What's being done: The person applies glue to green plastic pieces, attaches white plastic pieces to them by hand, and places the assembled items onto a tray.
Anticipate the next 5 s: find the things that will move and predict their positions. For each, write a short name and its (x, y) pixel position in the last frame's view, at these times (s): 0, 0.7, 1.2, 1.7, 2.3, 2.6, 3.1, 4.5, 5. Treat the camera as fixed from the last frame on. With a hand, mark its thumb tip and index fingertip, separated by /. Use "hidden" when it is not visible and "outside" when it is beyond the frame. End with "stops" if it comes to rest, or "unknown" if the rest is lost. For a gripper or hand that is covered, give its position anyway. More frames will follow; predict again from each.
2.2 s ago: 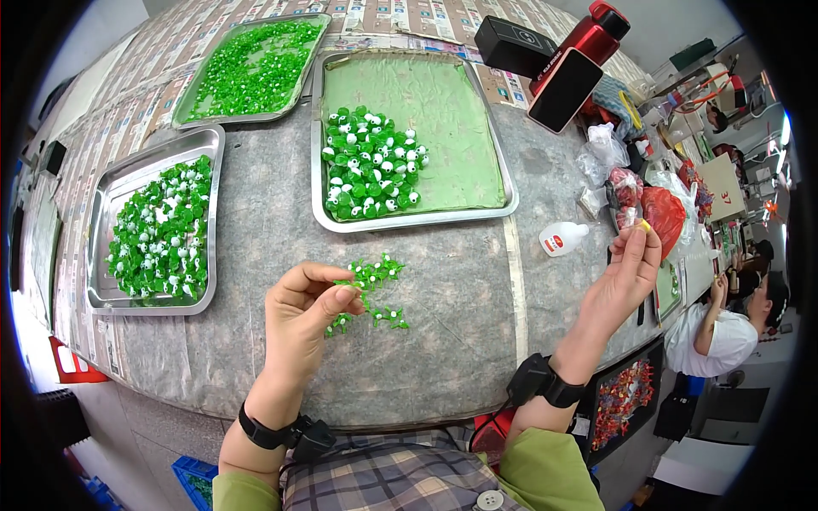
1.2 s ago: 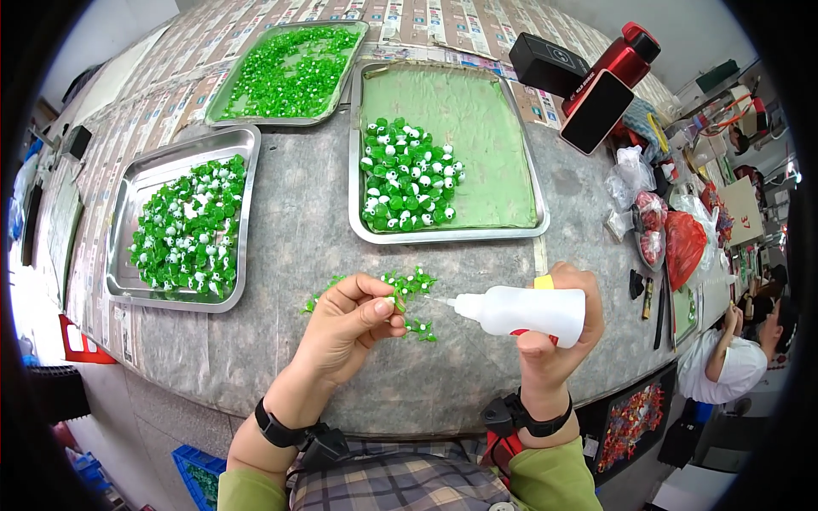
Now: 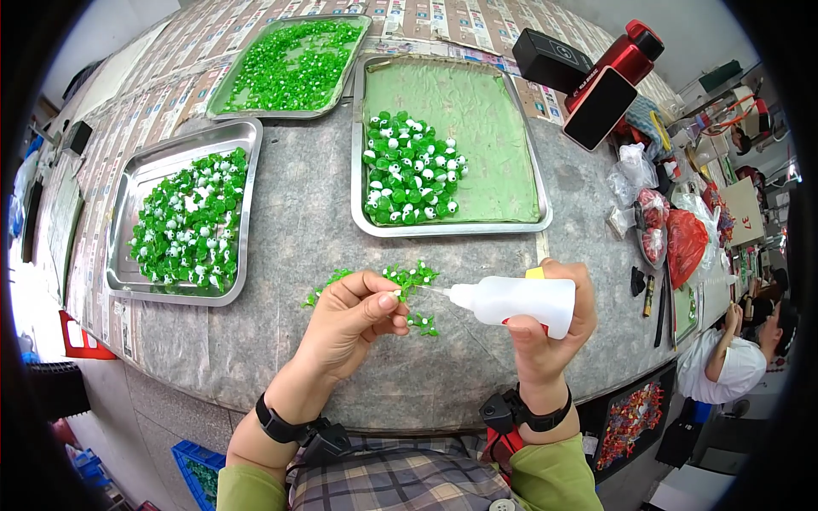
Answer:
white glue bottle: (516, 304) (518, 306) (589, 245) (591, 251) stops
small green plastic piece: (400, 295) (396, 289) (392, 285) (388, 281) (400, 298) (407, 302) (410, 296) hidden hidden
white and green round plastic piece: hidden hidden hidden hidden (438, 291) (427, 304) (425, 299) hidden hidden
right hand: (495, 330)/(539, 283) (506, 329)/(542, 283) (586, 247)/(600, 225) (482, 218)/(493, 202) (446, 299)/(445, 276) (436, 313)/(428, 290) (434, 308)/(432, 285) (430, 291)/(436, 278) (431, 312)/(430, 304)

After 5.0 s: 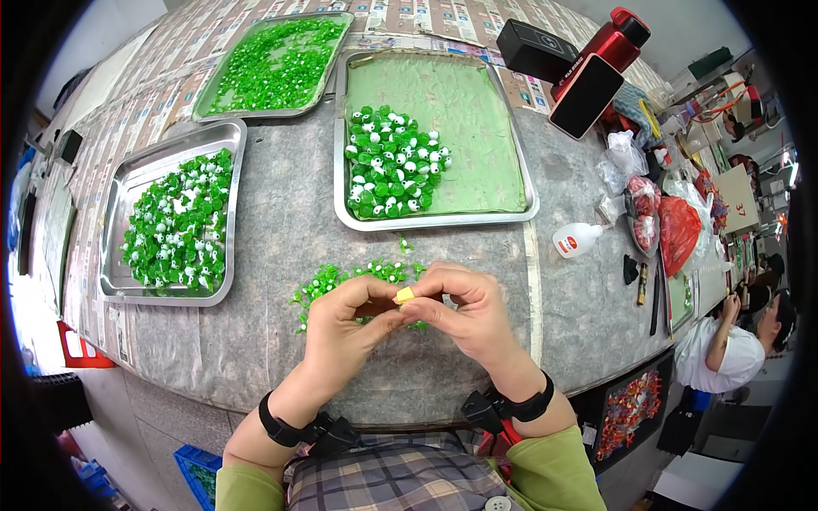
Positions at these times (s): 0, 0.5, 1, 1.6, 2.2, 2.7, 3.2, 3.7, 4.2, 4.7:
white glue bottle: (576, 239) (573, 238) (575, 238) (487, 302) (496, 293) (496, 298) (506, 295) (574, 238) stops
left hand: (404, 316)/(403, 292) (378, 288)/(388, 271) (369, 286)/(375, 276) (367, 286)/(373, 280) (367, 285)/(375, 284) (369, 290)/(373, 279) (368, 288)/(371, 276) unknown
right hand: (410, 305)/(410, 297) (592, 236)/(609, 220) (566, 256)/(574, 220) (463, 333)/(513, 276) (480, 321)/(521, 269) (489, 319)/(523, 273) (511, 312)/(538, 265) (571, 237)/(581, 220) (462, 168)/(462, 153) (444, 243)/(450, 220)

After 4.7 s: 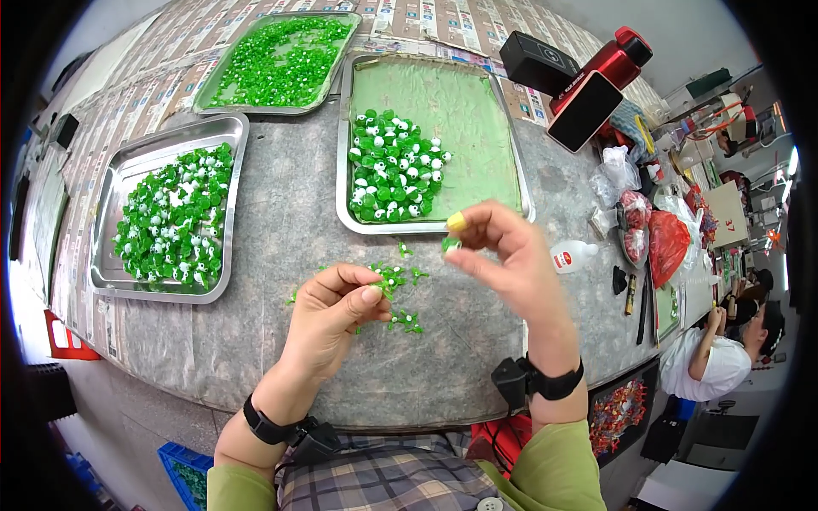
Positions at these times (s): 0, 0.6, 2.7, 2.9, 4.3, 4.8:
white glue bottle: (571, 255) (571, 255) (571, 255) (571, 255) (497, 306) (507, 300)
white and green round plastic piece: (451, 245) (413, 300) hidden hidden hidden hidden
small green plastic piece: hidden hidden (399, 300) (393, 289) hidden (385, 290)
left hand: (368, 288)/(372, 279) (378, 291)/(383, 281) (389, 292)/(393, 282) (380, 292)/(383, 283) unknown
right hand: (453, 250)/(460, 228) (423, 311)/(418, 287) (419, 296)/(424, 289) (596, 260)/(612, 256) (469, 331)/(516, 284) (485, 327)/(524, 279)

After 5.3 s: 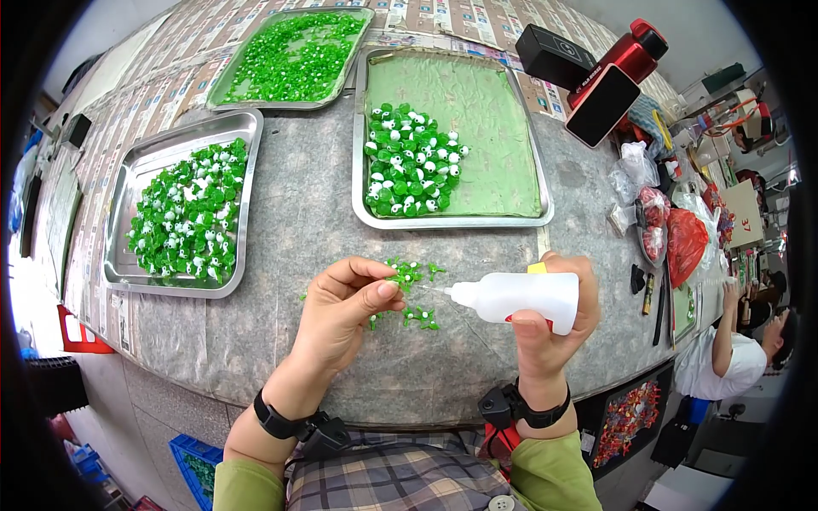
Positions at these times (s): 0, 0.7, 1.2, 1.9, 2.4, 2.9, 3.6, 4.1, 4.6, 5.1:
white glue bottle: (520, 300) (595, 233) (594, 249) stops
small green plastic piece: (399, 282) (393, 277) (392, 276) (391, 276) (410, 286) (409, 282) (415, 300) (418, 302) hidden hidden
white and green round plastic piece: hidden hidden hidden (483, 164) (431, 281) (432, 285) (427, 299) (428, 298) hidden hidden
small green plastic piece: hidden hidden hidden hidden hidden hidden hidden hidden (433, 268) (425, 311)
right hand: (498, 323)/(538, 278) (596, 246)/(604, 222) (623, 229)/(646, 214) (489, 173)/(483, 144) (444, 284)/(431, 263) (440, 294)/(440, 271) (435, 305)/(430, 280) (436, 301)/(425, 283) (443, 274)/(454, 263) (433, 309)/(431, 305)

